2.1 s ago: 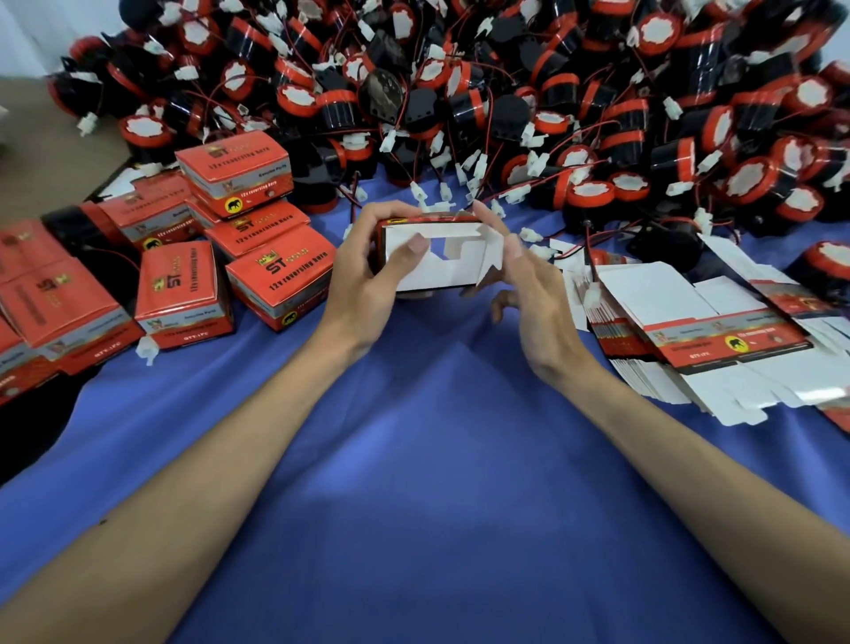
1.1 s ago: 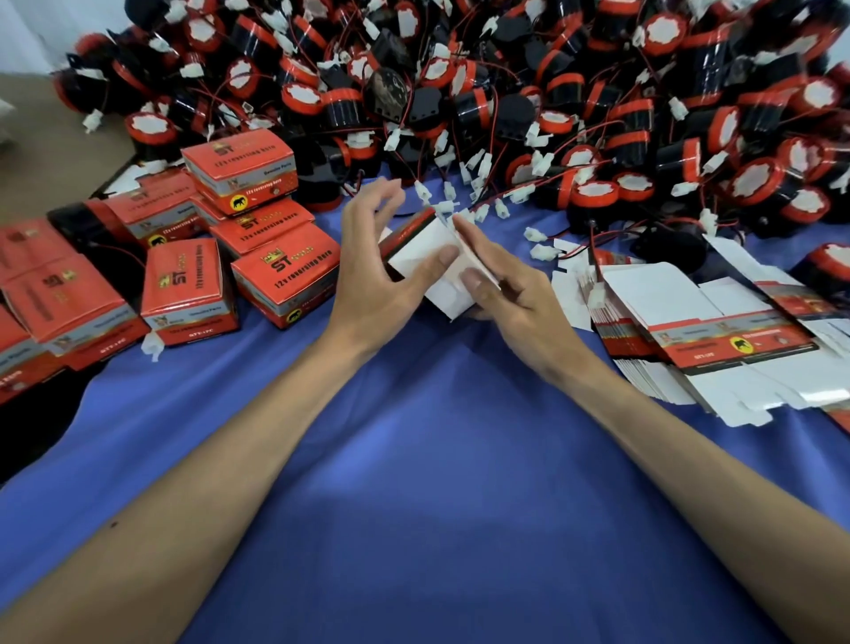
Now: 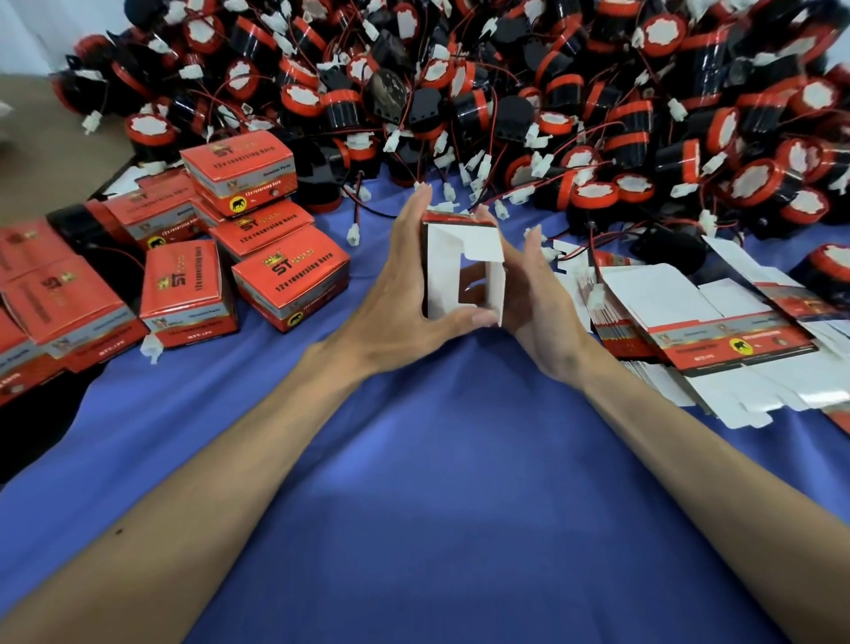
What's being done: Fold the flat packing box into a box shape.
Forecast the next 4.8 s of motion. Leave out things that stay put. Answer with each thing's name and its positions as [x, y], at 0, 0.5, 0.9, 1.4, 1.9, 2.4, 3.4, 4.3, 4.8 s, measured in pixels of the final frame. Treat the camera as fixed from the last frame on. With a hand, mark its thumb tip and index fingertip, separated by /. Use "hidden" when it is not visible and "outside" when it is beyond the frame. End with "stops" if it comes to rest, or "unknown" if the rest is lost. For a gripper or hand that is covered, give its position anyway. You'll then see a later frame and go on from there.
red packing box: [462, 268] [452, 268] [464, 273] [466, 276] [476, 270] [469, 272] [463, 264] [447, 271] [442, 260]
left hand: [498, 305]/[426, 194] [484, 268]/[413, 177] [485, 274]/[486, 243] [474, 265]/[469, 253] [470, 278]/[476, 245] [462, 270]/[432, 200] [459, 246]/[429, 198] [446, 274]/[425, 216] [438, 270]/[421, 215]
right hand: [517, 223]/[471, 212] [469, 269]/[464, 222] [474, 272]/[467, 219] [474, 281]/[451, 237] [462, 272]/[457, 234] [466, 261]/[457, 238] [474, 275]/[474, 228] [453, 294]/[466, 237] [433, 300]/[465, 258]

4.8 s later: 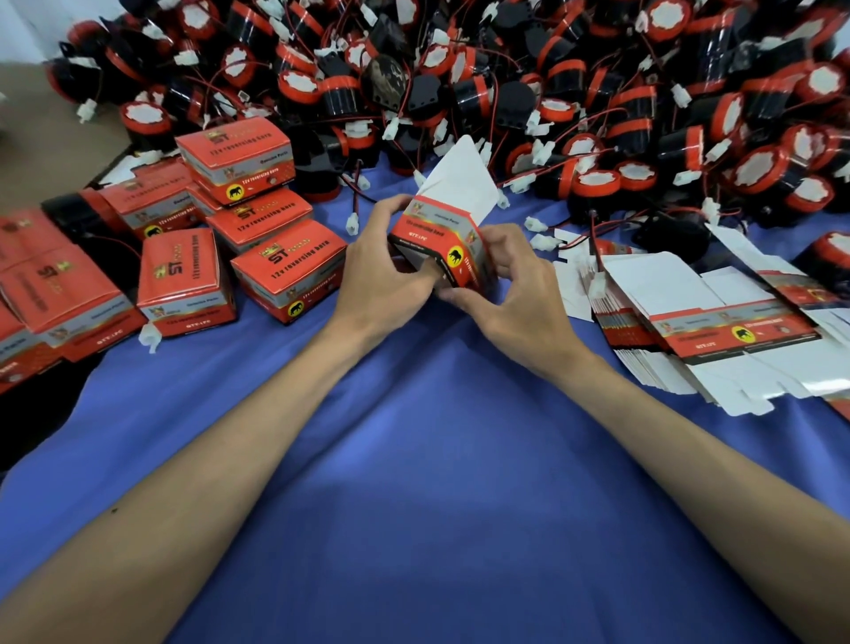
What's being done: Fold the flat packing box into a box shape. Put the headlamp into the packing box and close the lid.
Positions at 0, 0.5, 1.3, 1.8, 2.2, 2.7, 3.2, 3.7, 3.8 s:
black and red headlamp: [672, 235] [672, 235] [673, 233] [504, 246] [479, 270] [430, 326] [347, 249] [372, 225] [404, 245]
left hand: [438, 258]/[421, 201] [476, 264]/[444, 208] [425, 231]/[377, 164] [477, 261]/[451, 221] [502, 288]/[461, 240] unknown
right hand: [433, 288]/[465, 245] [450, 296]/[452, 274] [527, 252]/[540, 235] [517, 40]/[509, 92] [445, 23]/[416, 63] [429, 33]/[415, 49] [445, 85]/[432, 90] [451, 102]/[454, 78] [442, 108]/[445, 90]

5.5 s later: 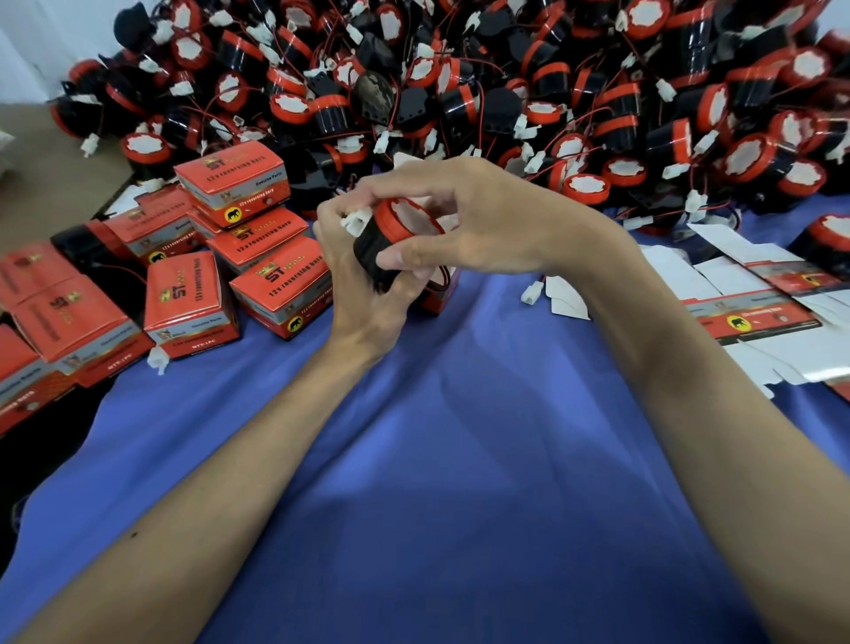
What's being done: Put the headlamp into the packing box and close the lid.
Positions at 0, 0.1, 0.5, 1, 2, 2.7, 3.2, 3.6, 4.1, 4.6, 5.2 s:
red packing box: [436, 287] [436, 287] [428, 262] [452, 279] [452, 279] [456, 281] [449, 288] [447, 290] [443, 291] [438, 283] [445, 286]
black and red headlamp: [398, 240] [406, 247] [475, 116] [418, 187] [426, 253] [428, 257] [430, 259] [431, 257] hidden hidden hidden
right hand: [379, 255]/[349, 214] [388, 249]/[354, 216] [464, 89]/[462, 29] [400, 206]/[386, 154] [435, 239]/[436, 226] [419, 248]/[419, 253] [406, 278]/[419, 271] [424, 267]/[425, 273] [418, 274]/[419, 287] [422, 283]/[406, 284] [468, 262]/[457, 252]

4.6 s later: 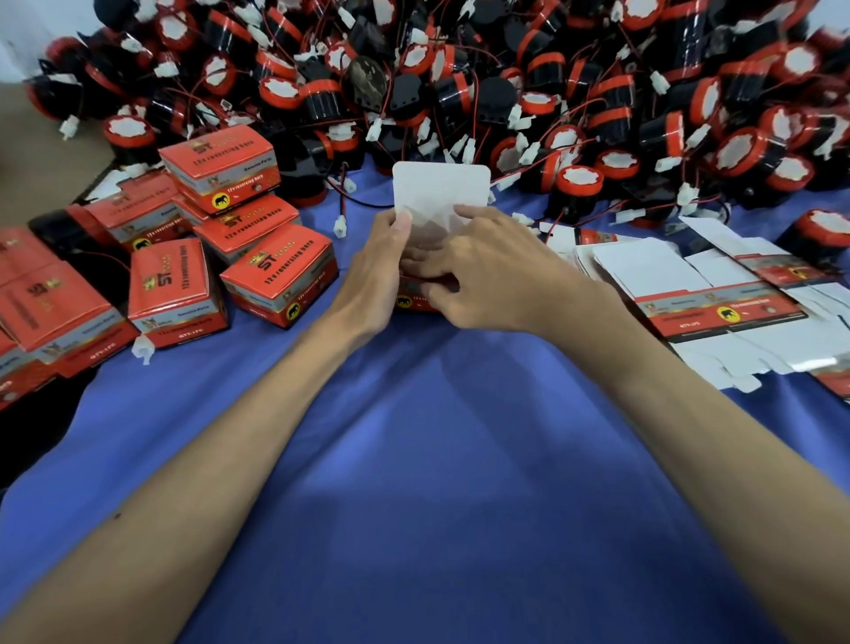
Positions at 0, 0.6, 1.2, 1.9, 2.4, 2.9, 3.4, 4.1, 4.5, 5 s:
red packing box: [432, 272] [436, 277] [438, 278] [440, 278] [442, 283] [443, 281] [439, 283] [447, 275] [444, 282] [443, 286]
left hand: [399, 213]/[426, 220] [427, 242]/[414, 232] [418, 248]/[398, 222] [447, 248]/[448, 232] [441, 263]/[448, 240] [433, 267]/[442, 236] [437, 278]/[448, 236] [433, 276]/[446, 238] [442, 273]/[458, 237] [426, 266]/[452, 241]
right hand: [415, 273]/[398, 274] [462, 251]/[450, 242] [478, 236]/[497, 178] [464, 259]/[453, 231] [462, 276]/[461, 238] [469, 260]/[482, 260] [481, 273]/[456, 231] [474, 267]/[465, 240] [480, 269]/[476, 249] [492, 269]/[477, 244]

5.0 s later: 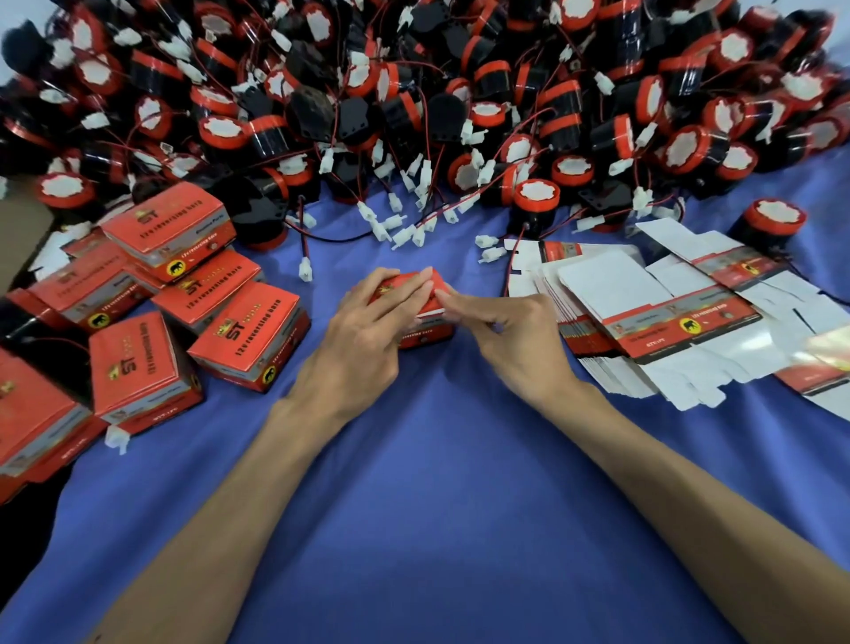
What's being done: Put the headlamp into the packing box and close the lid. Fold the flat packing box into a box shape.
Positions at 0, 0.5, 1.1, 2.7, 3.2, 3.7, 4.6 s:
red packing box: [417, 308] [418, 310] [416, 309] [284, 263] stops
red packing box: [677, 323] [677, 323] [677, 323] hidden hidden [508, 217] [435, 275]
left hand: [396, 311]/[420, 281] [425, 310]/[431, 281] [425, 314]/[431, 288] unknown
right hand: [462, 305]/[445, 283] [460, 306]/[449, 292] [456, 300]/[449, 303] unknown

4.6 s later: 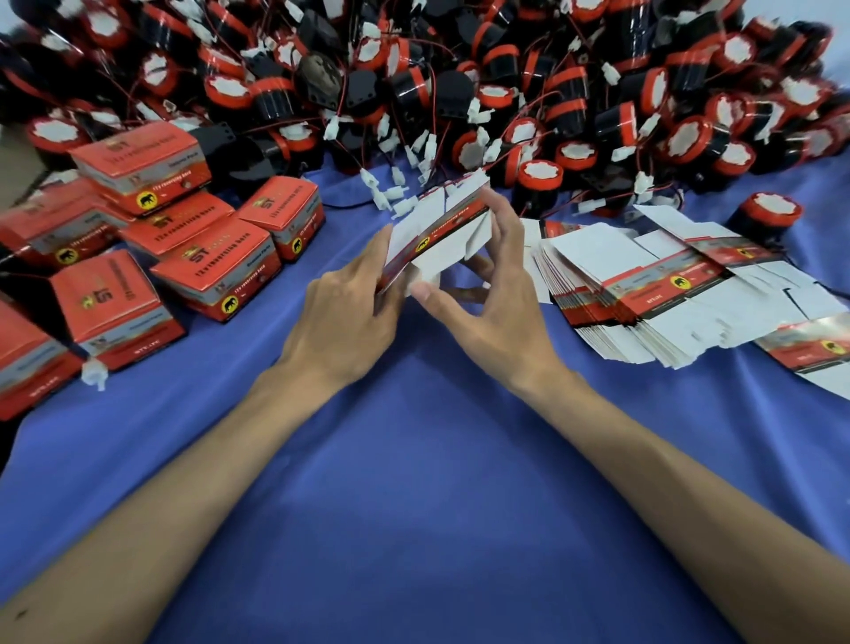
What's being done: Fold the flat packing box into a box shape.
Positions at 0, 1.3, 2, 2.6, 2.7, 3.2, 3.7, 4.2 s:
red packing box: [436, 235] [422, 263] [421, 262] [416, 267] [415, 266] [410, 266] [429, 273] [427, 273]
left hand: [405, 271]/[391, 214] [386, 265]/[395, 213] [395, 254]/[380, 217] [373, 243]/[382, 216] [370, 244]/[381, 216] [377, 250]/[383, 211] [412, 280]/[415, 229] [409, 266]/[413, 227]
right hand: [413, 279]/[473, 192] [454, 283]/[454, 205] [453, 282]/[437, 230] [437, 261]/[437, 225] [438, 261]/[438, 216] [442, 268]/[440, 190] [439, 262]/[444, 212] [444, 272]/[453, 196]

